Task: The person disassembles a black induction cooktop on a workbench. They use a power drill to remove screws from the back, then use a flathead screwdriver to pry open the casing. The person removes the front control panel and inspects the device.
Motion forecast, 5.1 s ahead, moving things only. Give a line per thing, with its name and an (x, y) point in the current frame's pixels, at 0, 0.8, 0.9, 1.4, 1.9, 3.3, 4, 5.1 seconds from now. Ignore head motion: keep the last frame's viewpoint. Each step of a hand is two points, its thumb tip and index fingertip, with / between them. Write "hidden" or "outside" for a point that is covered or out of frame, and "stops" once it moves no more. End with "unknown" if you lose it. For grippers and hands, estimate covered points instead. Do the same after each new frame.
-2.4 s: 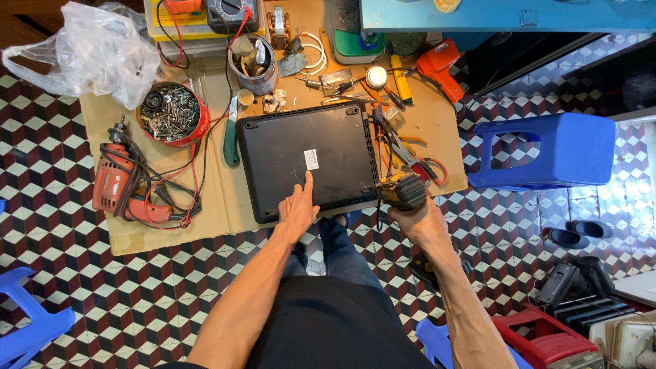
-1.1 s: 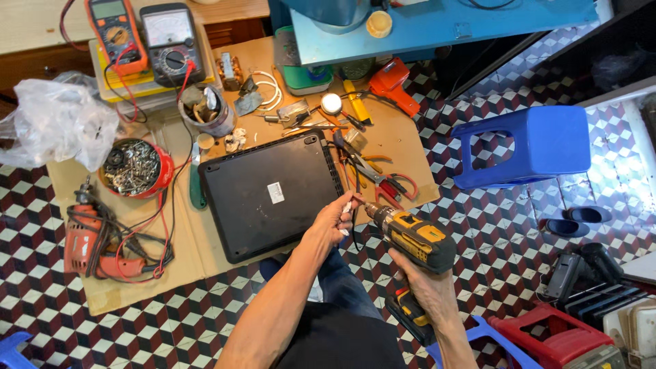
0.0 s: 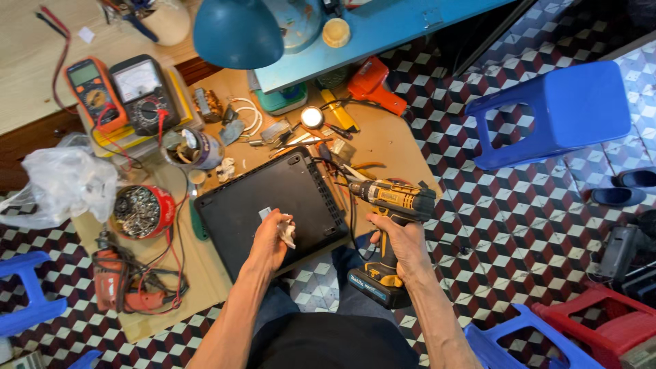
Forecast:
yellow and black cordless drill: (395, 215) (274, 335) (274, 335) (272, 322) (259, 311) (262, 314) (275, 350) (454, 210)
small crumpled white rag: (288, 234) (245, 277) (250, 278) (252, 280) (252, 286) (254, 275) (256, 286) hidden
left hand: (285, 215)/(283, 207) (261, 279)/(258, 266) (264, 280)/(260, 268) (266, 283)/(264, 285) (267, 280)/(265, 279) (262, 283)/(258, 266) (263, 262)/(272, 273) (362, 140)/(360, 139)
right hand: (372, 215)/(375, 206) (251, 339)/(264, 324) (249, 342)/(259, 332) (251, 330)/(260, 326) (244, 323)/(258, 326) (246, 325)/(263, 320) (251, 356)/(268, 339) (443, 207)/(446, 196)

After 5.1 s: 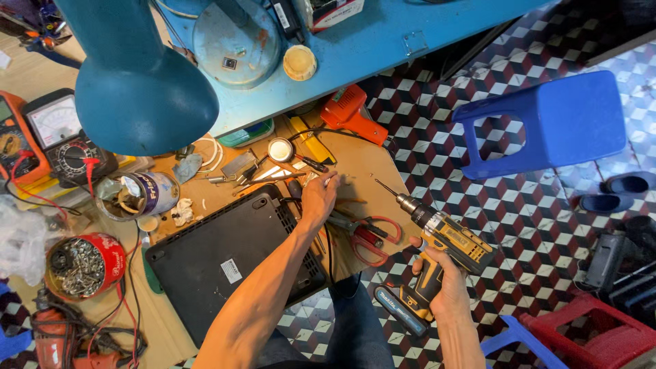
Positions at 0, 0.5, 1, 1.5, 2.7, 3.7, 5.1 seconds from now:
black induction cooktop: (234, 266) (234, 266) (234, 266) (234, 266) (234, 266) (234, 266) (250, 250)
yellow and black cordless drill: (443, 251) (413, 199) (420, 220) (409, 233) (410, 222) (366, 196) (382, 187)
small crumpled white rag: hidden (289, 253) (341, 215) (328, 208) (320, 237) (313, 262) (347, 262)
left hand: (339, 169)/(338, 165) (288, 246)/(294, 241) (351, 208)/(351, 224) (336, 202)/(340, 205) (325, 231)/(329, 239) (308, 259)/(312, 253) (224, 316)/(213, 300)
right hand: (430, 249)/(433, 233) (406, 193)/(400, 182) (412, 210)/(407, 202) (403, 228)/(397, 218) (403, 217)/(397, 207) (355, 205)/(358, 209) (340, 256)/(338, 247)

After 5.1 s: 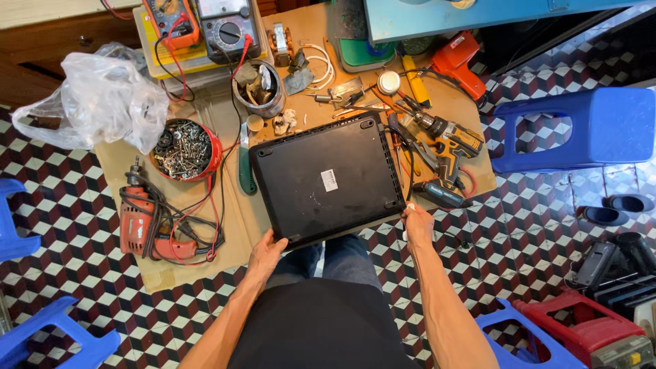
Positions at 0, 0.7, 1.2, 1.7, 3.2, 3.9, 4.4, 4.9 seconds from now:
black induction cooktop: (327, 180) (327, 179) (327, 180) (323, 186) (333, 141) (333, 160) stops
small crumpled white rag: (409, 210) (407, 206) (409, 194) (398, 190) (394, 171) (446, 158) (442, 136) (440, 130)
left hand: (288, 237)/(271, 226) (292, 237)/(270, 229) (279, 201)/(273, 198) (266, 179)/(254, 186) (219, 135)/(230, 134) (241, 157)/(238, 166) (244, 154)/(240, 162) (245, 153)/(243, 161)
right hand: (404, 203)/(401, 196) (407, 202)/(404, 203) (405, 187)/(401, 188) (399, 185)/(397, 186) (407, 147)/(399, 138) (456, 155)/(450, 146) (441, 145)/(445, 135) (434, 140)/(437, 136)

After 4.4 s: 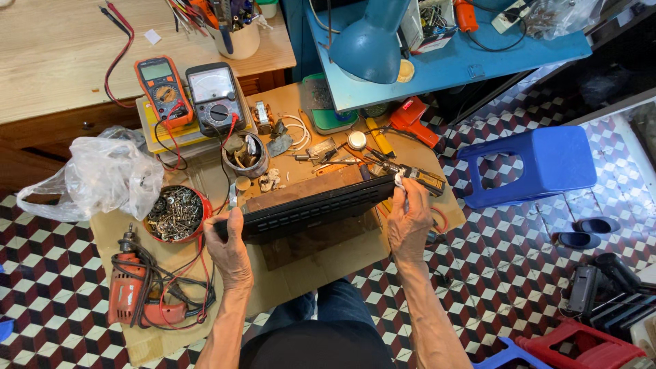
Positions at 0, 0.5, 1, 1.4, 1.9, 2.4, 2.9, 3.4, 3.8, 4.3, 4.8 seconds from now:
black induction cooktop: (311, 210) (309, 209) (314, 203) (317, 196) (315, 196) (317, 201) (312, 203) (314, 205) (312, 205) (319, 197) (315, 190)
small crumpled white rag: (400, 181) (397, 177) (330, 186) (276, 192) (224, 205) (297, 192) (391, 169) (420, 196) (400, 161) (311, 187) (216, 197)
left hand: (234, 212)/(230, 219) (235, 211)/(233, 218) (240, 205)/(238, 211) (212, 209)/(237, 206) (226, 205)/(238, 204) (221, 202)/(235, 208) (218, 202)/(233, 211) (213, 203)/(232, 213) (215, 201)/(232, 212) (218, 199)/(231, 199) (206, 200)/(236, 196)
right hand: (400, 189)/(402, 180) (393, 186)/(396, 182) (329, 195)/(330, 189) (274, 201)/(276, 195) (226, 221)/(226, 214) (297, 201)/(297, 194) (392, 177)/(394, 173) (430, 182)/(423, 176) (414, 160)/(416, 151) (320, 188)/(315, 178) (226, 216)/(212, 202)

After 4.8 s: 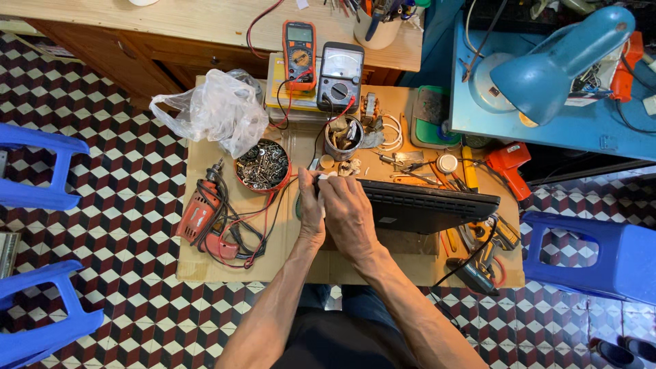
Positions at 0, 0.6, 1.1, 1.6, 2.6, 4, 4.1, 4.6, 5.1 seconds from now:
black induction cooktop: (402, 205) (391, 215) (392, 261) (377, 251) (368, 223) (369, 222) (370, 222) (367, 224) (361, 230)
small crumpled white rag: (325, 178) (475, 208) (492, 279) (449, 295) (440, 267) (430, 276) (431, 274) (426, 269) (410, 246)
left hand: (301, 174)/(326, 180) (305, 178)/(323, 185) (319, 255)/(322, 252) (316, 263)/(318, 247) (313, 230)/(301, 222) (315, 227)/(303, 222) (315, 226)/(303, 222) (322, 206)/(302, 203) (316, 178)/(296, 180)
right hand: (325, 199)/(321, 182) (488, 213)/(489, 205) (492, 291)/(489, 283) (460, 289)/(459, 280) (439, 253)/(436, 247) (431, 249)/(426, 250) (431, 248)/(426, 252) (427, 243)/(428, 256) (415, 227)/(416, 238)

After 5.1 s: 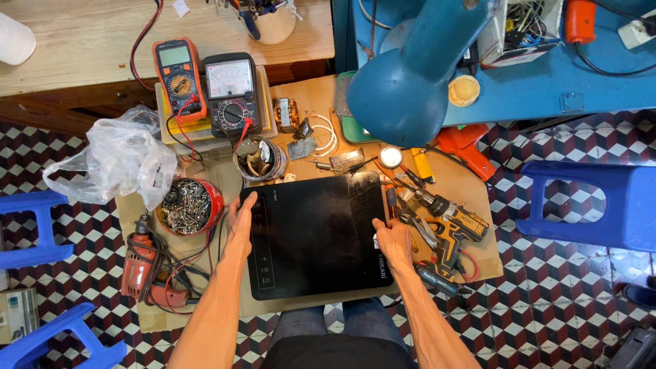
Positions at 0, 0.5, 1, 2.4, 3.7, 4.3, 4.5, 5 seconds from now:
black induction cooktop: (318, 236) (317, 240) (321, 231) (322, 246) (325, 250) (327, 271) (326, 280) (319, 274)
small crumpled white rag: (376, 241) (381, 249) (390, 250) (422, 285) (429, 288) (433, 324) (433, 338) (418, 344)
left hand: (254, 193)/(241, 195) (249, 205)/(238, 208) (234, 199)/(229, 199) (217, 251)/(217, 247) (235, 258)/(222, 245) (233, 287)/(247, 281) (234, 302)/(248, 288) (237, 295)/(248, 271)
right hand: (376, 220)/(383, 229) (388, 225)/(386, 234) (409, 218)/(400, 238) (431, 246)/(422, 237) (433, 247)/(429, 238) (429, 279)/(419, 281) (425, 296)/(418, 300) (404, 305)/(395, 298)

